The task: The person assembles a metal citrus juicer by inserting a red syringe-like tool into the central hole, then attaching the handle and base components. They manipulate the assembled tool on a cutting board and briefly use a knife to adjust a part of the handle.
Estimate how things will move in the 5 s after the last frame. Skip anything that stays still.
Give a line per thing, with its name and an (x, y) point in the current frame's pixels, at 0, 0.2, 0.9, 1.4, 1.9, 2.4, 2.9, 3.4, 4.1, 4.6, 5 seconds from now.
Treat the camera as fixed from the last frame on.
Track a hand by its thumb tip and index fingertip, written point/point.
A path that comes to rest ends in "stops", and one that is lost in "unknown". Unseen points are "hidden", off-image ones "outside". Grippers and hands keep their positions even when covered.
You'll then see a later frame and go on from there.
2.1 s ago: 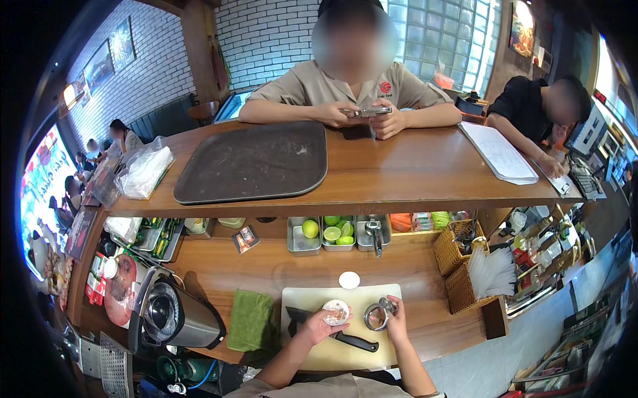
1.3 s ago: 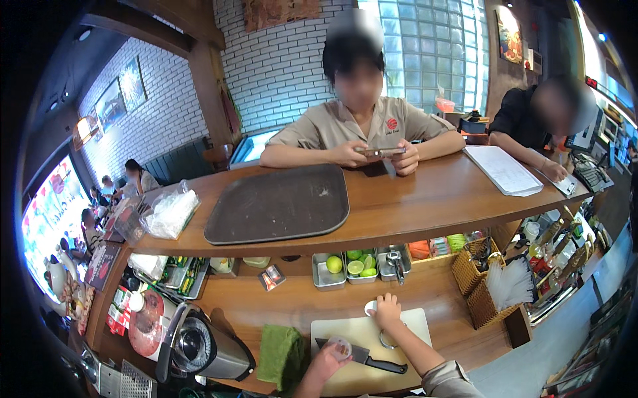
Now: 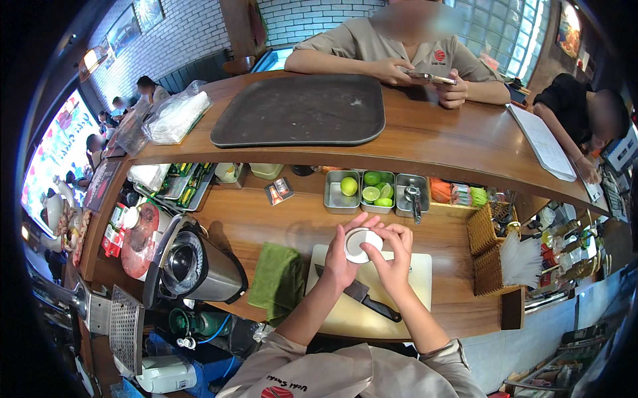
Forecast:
small round mirror: (363, 245) (364, 245) (378, 257) (388, 258) (394, 232) (445, 162) (531, 203) (544, 211) (588, 253) (592, 251) (562, 234)
left hand: (336, 225)/(365, 214) (334, 227)/(368, 215) (348, 237)/(386, 228) (380, 247)/(393, 231) (387, 212)/(401, 195) (419, 126)/(441, 94) (502, 161)/(529, 123) (514, 175)/(537, 130) (528, 209)/(557, 159) (526, 205)/(555, 154) (524, 204)/(552, 138)
right hand: (365, 245)/(375, 232) (372, 262)/(379, 257) (377, 276)/(371, 267) (392, 281)/(379, 267) (401, 264)/(389, 253) (468, 391)/(461, 388) unknown

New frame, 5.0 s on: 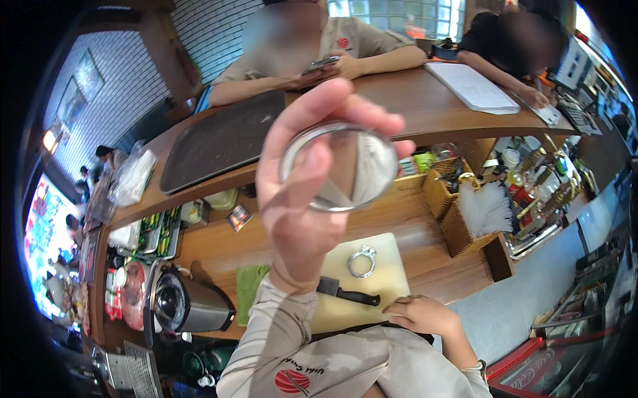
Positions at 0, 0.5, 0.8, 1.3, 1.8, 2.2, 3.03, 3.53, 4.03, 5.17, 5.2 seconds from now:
small round mirror: (339, 166) (355, 168) (363, 181) (366, 325) hidden hidden hidden (305, 310) (317, 318) (307, 314) (307, 314)
red lip gloss tube: hidden hidden hidden hidden hidden hidden (383, 337) (323, 286) (337, 294) stops
red lip gloss cap with applicator wand: hidden hidden hidden hidden hidden hidden hidden (351, 280) (361, 277) (402, 253) (402, 253)
left hand: (318, 155)/(332, 76) (306, 147)/(322, 77) (340, 168)/(365, 124) (368, 318)/(381, 318) (379, 342)/(386, 340) (377, 342)/(383, 340) (352, 344)/(361, 336) (312, 319)/(326, 301) (305, 313)/(336, 310) (287, 307)/(322, 307) (288, 307)/(322, 307)
right hand: (391, 319)/(388, 312) (397, 334)/(396, 330) (403, 346)/(398, 342) (395, 349)/(389, 342) (379, 358)/(382, 356) (377, 359)/(376, 356) (383, 342)/(379, 336) (351, 277)/(352, 275) (362, 284)/(358, 265) (402, 258)/(404, 244) (402, 258)/(404, 244)

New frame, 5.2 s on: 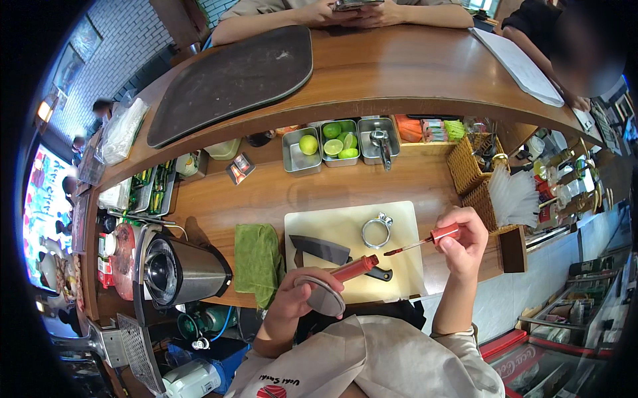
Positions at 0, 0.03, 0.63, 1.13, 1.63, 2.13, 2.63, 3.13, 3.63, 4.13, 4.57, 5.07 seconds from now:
small round mirror: (320, 296) (320, 296) (319, 291) (318, 291) (319, 286) (318, 286) (318, 288) (311, 266) (367, 236) (381, 238) stops
red lip gloss tube: (354, 269) (354, 269) (352, 265) (350, 264) (350, 261) (351, 261) (352, 265) (333, 236) (394, 188) (412, 168) stops
red lip gloss cap with applicator wand: (439, 235) (438, 235) (434, 234) (430, 239) (429, 255) (417, 234) (414, 230) (436, 207) (468, 292) (413, 345) (418, 345) (400, 344)
left hand: (298, 288)/(337, 287) (298, 288)/(337, 287) (297, 284)/(335, 282) (295, 283)/(334, 281) (295, 276)/(332, 274) (295, 276)/(332, 276) (294, 277)/(332, 279) (288, 251)/(312, 244) (350, 219)/(376, 210) (359, 229)/(411, 200) (355, 232)/(409, 199) (355, 236)/(409, 205)
right hand: (439, 241)/(442, 224) (438, 241)/(441, 225) (435, 236)/(436, 225) (428, 242)/(433, 228) (421, 260)/(432, 244) (429, 221)/(422, 224) (424, 214)/(419, 223) (448, 210)/(441, 201) (483, 296)/(476, 274) (431, 346)/(412, 327) (437, 345)/(413, 333) (425, 345)/(391, 333)

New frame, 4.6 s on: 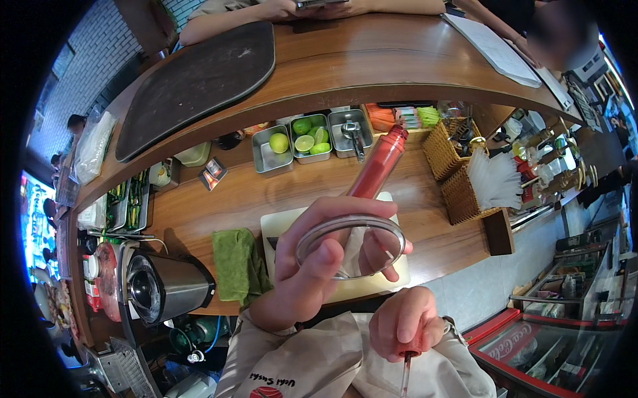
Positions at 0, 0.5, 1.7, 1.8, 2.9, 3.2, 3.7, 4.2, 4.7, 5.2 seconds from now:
small round mirror: (351, 247) (354, 248) (355, 260) (355, 260) (356, 250) (358, 250) (358, 251) (336, 238) (332, 243) (334, 243)
red lip gloss tube: (379, 163) (383, 167) (385, 179) (385, 179) (384, 170) (386, 171) (385, 172) (359, 154) stops
red lip gloss cap with applicator wand: (409, 350) (390, 351) (407, 357) (404, 357) (391, 344) (397, 345) (389, 349) (444, 285) (430, 302) (438, 355)
left hand: (324, 246)/(383, 200) (325, 250)/(384, 207) (331, 260)/(393, 216) (331, 259)/(390, 216) (323, 254)/(381, 212) (328, 254)/(383, 213) (321, 256)/(379, 214) (305, 235)/(368, 193) (303, 239)/(364, 196) (302, 243)/(368, 196)
right hand: (429, 348)/(402, 338) (416, 349)/(379, 341) (428, 354)/(402, 345) (425, 354)/(398, 344) (408, 345)/(382, 336) (416, 346)/(387, 338) (403, 350)/(379, 337) (466, 283)/(434, 273) (452, 311)/(425, 284) (448, 371)/(424, 342)

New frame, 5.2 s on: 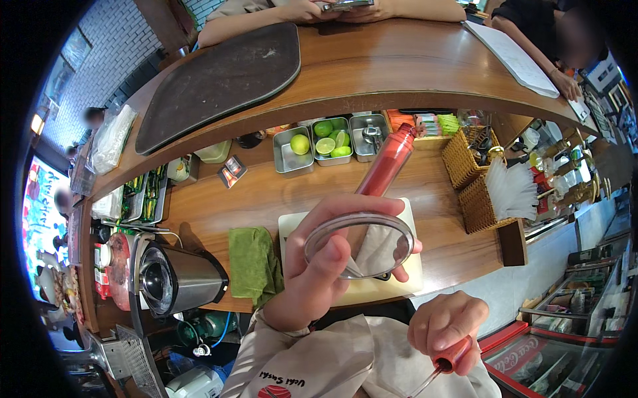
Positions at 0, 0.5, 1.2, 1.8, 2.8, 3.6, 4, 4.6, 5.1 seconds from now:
small round mirror: (359, 245) (359, 244) (356, 241) (356, 241) (326, 290) (474, 270) (525, 292) (441, 249) (380, 270)
red lip gloss tube: (387, 162) (384, 162) (383, 159) (380, 159) (375, 274) (555, 196) (593, 225) (489, 230) (408, 256)
red lip gloss cap with applicator wand: (449, 360) (442, 348) (449, 347) (440, 338) (460, 261) (562, 166) (592, 195) (517, 231) (425, 256)
left hand: (330, 243)/(392, 200) (330, 240)/(390, 201) (326, 236)/(388, 198) (324, 236)/(384, 197) (308, 280)/(351, 295) (530, 265)/(522, 228) (584, 296)/(552, 257) (456, 233)/(476, 244) (388, 252)/(398, 263)
right hand: (456, 377)/(436, 346) (455, 368)/(430, 341) (464, 358)/(439, 339) (462, 345)/(435, 318) (444, 276)/(455, 248) (601, 165)/(560, 118) (618, 208)/(598, 163) (522, 240)/(513, 214) (430, 255)/(422, 251)

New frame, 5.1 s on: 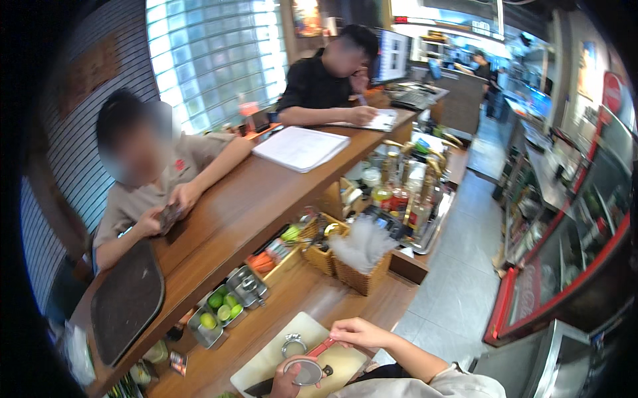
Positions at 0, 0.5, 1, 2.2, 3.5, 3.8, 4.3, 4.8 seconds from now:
small round mirror: (303, 372) (315, 369) (318, 376) (347, 390) (275, 389) (276, 389) (278, 386) (290, 369)
silver metal ring frame: (294, 347) (294, 347) (294, 347) (294, 347) (294, 347) (294, 347) (297, 352) (295, 360)
red lip gloss tube: (316, 351) (331, 348) (333, 354) hidden hidden hidden hidden hidden
red lip gloss cap with applicator wand: (329, 342) (343, 339) (346, 342) hidden hidden hidden hidden hidden
left hand: (294, 360)/(315, 359) (312, 364)/(325, 359) (321, 373)/(335, 366) (352, 385)/(362, 384) (264, 384)/(264, 379) (264, 383)/(265, 379) (267, 379)/(270, 374) (282, 360)/(288, 354)
right hand: (332, 339)/(327, 340) (342, 328)/(346, 343) (346, 334)/(351, 342) outside/(373, 395) (307, 339)/(311, 337) (307, 338)/(311, 338) (309, 342)/(312, 340) (305, 348)/(297, 348)

